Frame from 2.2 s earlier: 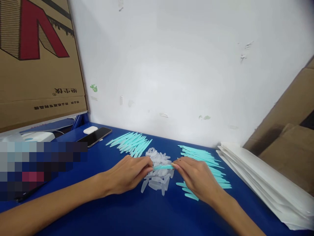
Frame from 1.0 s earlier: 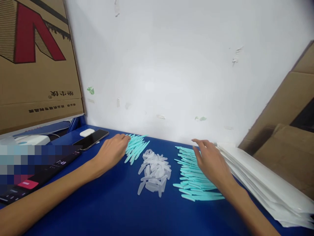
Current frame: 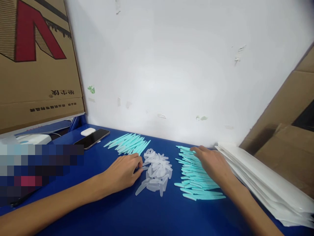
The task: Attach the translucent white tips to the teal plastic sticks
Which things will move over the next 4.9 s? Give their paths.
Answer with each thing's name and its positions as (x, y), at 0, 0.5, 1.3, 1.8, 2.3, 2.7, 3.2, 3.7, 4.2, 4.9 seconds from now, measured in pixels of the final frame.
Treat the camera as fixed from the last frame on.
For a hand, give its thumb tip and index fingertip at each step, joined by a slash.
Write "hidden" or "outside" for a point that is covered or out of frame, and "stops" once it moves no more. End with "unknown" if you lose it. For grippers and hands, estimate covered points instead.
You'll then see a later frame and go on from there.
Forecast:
teal plastic stick: hidden (164, 161) (157, 173) hidden hidden hidden hidden hidden hidden hidden
translucent white tip: (144, 168) (150, 161) (152, 172) hidden hidden hidden hidden hidden hidden hidden
teal plastic stick: hidden hidden hidden hidden hidden hidden (161, 167) (160, 167) (160, 174) hidden
translucent white tip: (140, 189) (140, 189) (140, 189) (140, 189) (144, 184) (144, 178) (151, 164) (153, 164) (156, 172) hidden
left hand: (142, 169)/(139, 170) (146, 163)/(148, 162) (149, 174)/(155, 172) (126, 141)/(124, 143) (145, 188)/(136, 185) (140, 183)/(134, 185) (146, 165)/(150, 164) (148, 167)/(154, 165) (147, 175)/(157, 175) (133, 148)/(133, 144)
right hand: (200, 154)/(191, 150) (177, 164)/(168, 159) (164, 176)/(155, 169) (197, 154)/(191, 152) (200, 159)/(192, 158) (199, 154)/(190, 152) (169, 170)/(165, 167) (167, 171)/(163, 168) (163, 175)/(155, 162) (193, 158)/(192, 155)

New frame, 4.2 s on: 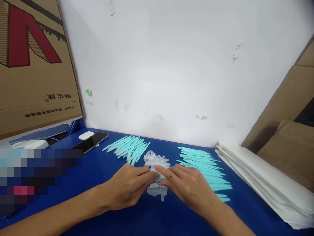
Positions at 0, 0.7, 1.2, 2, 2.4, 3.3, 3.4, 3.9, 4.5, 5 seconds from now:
teal plastic stick: hidden hidden hidden (163, 168) (157, 177) hidden hidden hidden hidden hidden
translucent white tip: hidden hidden hidden (149, 167) (152, 177) hidden hidden hidden hidden hidden
teal plastic stick: hidden hidden hidden hidden hidden hidden hidden hidden (183, 150) (169, 164)
left hand: (147, 180)/(157, 179) (133, 151)/(132, 147) (145, 188)/(147, 186) (146, 170)/(150, 168) (149, 179)/(154, 178) (129, 151)/(127, 155) (129, 153)/(126, 158) (147, 180)/(151, 172) (146, 169)/(149, 170) (147, 170)/(151, 168)
right hand: (164, 179)/(155, 166) (194, 159)/(193, 156) (195, 159)/(194, 158) (174, 170)/(169, 168) (167, 180)/(156, 171) (195, 161)/(192, 160) (195, 161)/(192, 160) (197, 160)/(192, 161) (197, 158)/(183, 151) (176, 171)/(171, 162)

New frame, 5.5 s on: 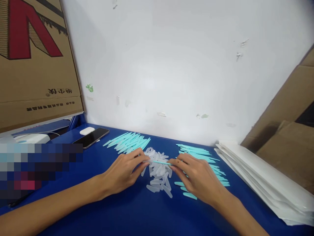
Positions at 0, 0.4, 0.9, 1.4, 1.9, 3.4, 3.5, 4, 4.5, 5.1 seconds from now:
teal plastic stick: (163, 163) (165, 163) (158, 171) (159, 150) hidden hidden hidden hidden hidden hidden
translucent white tip: (152, 161) (153, 160) (153, 171) (147, 152) hidden hidden hidden hidden hidden hidden
teal plastic stick: hidden hidden hidden hidden hidden hidden hidden (194, 146) (166, 165) (161, 173)
translucent white tip: hidden hidden hidden hidden hidden hidden hidden (151, 163) (154, 164) (156, 173)
left hand: (147, 163)/(152, 162) (147, 164)/(152, 162) (150, 172)/(156, 171) (144, 155)/(144, 157) (140, 151)/(138, 153) (143, 169)/(144, 172) (144, 170)/(145, 173) (147, 168)/(151, 167) (148, 167)/(154, 165) (150, 176)/(159, 174)
right hand: (174, 167)/(169, 164) (175, 166)/(171, 163) (167, 175)/(161, 171) (182, 155)/(177, 146) (200, 156)/(201, 154) (207, 160)/(198, 157) (209, 161)/(197, 157) (196, 149)/(191, 145) (173, 169)/(167, 164) (164, 178)/(156, 163)

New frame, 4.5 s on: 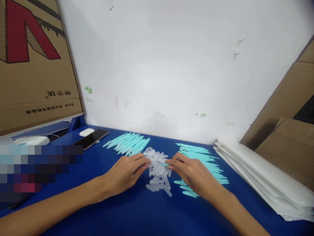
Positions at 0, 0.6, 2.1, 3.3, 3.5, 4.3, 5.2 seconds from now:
teal plastic stick: (164, 164) (159, 172) hidden hidden hidden hidden hidden
translucent white tip: (153, 163) (155, 171) hidden hidden hidden hidden hidden
teal plastic stick: hidden hidden hidden (180, 152) (177, 152) (162, 158) (162, 162)
left hand: (147, 166)/(152, 164) (148, 175)/(158, 172) (128, 142)/(125, 146) (142, 164)/(146, 165) (143, 162)/(145, 162) (144, 160)/(147, 160) (145, 162)/(151, 159)
right hand: (171, 167)/(166, 163) (163, 177)/(154, 162) (187, 149)/(185, 142) (197, 159)/(187, 156) (192, 157)/(183, 153) (172, 161)/(171, 161) (169, 166)/(164, 153)

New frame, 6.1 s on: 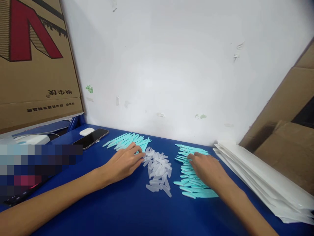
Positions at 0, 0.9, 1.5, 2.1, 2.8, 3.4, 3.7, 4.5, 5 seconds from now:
teal plastic stick: hidden hidden (173, 154) (162, 165) (162, 164) (160, 167) (157, 169) (156, 171) hidden
translucent white tip: hidden hidden (149, 158) (152, 163) (153, 162) (152, 167) (151, 169) (151, 170) hidden
left hand: (142, 160)/(145, 156) (144, 161)/(146, 161) (146, 161)/(150, 160) (148, 166)/(153, 163) (146, 164)/(154, 161) (148, 168)/(157, 164) (149, 170)/(155, 171) (148, 174)/(152, 174) (127, 145)/(124, 150)
right hand: (197, 160)/(193, 162) (194, 161)/(193, 162) (183, 157)/(180, 156) (172, 166)/(168, 165) (174, 165)/(168, 164) (173, 168)/(166, 167) (172, 170)/(164, 169) (169, 172)/(160, 167) (187, 153)/(183, 149)

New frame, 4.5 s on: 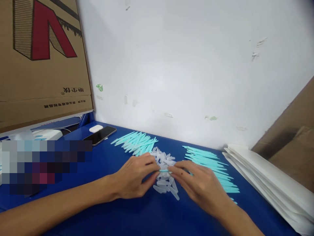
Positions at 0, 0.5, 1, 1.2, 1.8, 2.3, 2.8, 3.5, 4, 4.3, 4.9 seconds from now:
teal plastic stick: hidden hidden hidden hidden (187, 155) (171, 165) (171, 163) (167, 173) (165, 176) (171, 152) hidden
translucent white tip: hidden hidden hidden hidden (152, 153) (158, 162) (158, 162) (162, 170) (161, 174) (157, 154) hidden
left hand: (157, 173)/(160, 174) (135, 143)/(131, 147) (148, 160)/(156, 153) (149, 159)/(155, 157) (150, 156)/(151, 156) (155, 165)/(158, 166) (155, 165)/(158, 165) (157, 171)/(163, 172) (160, 178)/(162, 179) (152, 158)/(153, 157) (140, 146)/(136, 146)
right hand: (179, 173)/(169, 167) (196, 154)/(191, 150) (193, 163)/(191, 163) (194, 164)/(192, 164) (192, 158)/(193, 158) (181, 168)/(175, 167) (179, 166)/(175, 164) (174, 176)/(166, 162) (173, 179)/(161, 167) (186, 157)/(183, 147) (197, 161)/(194, 161)

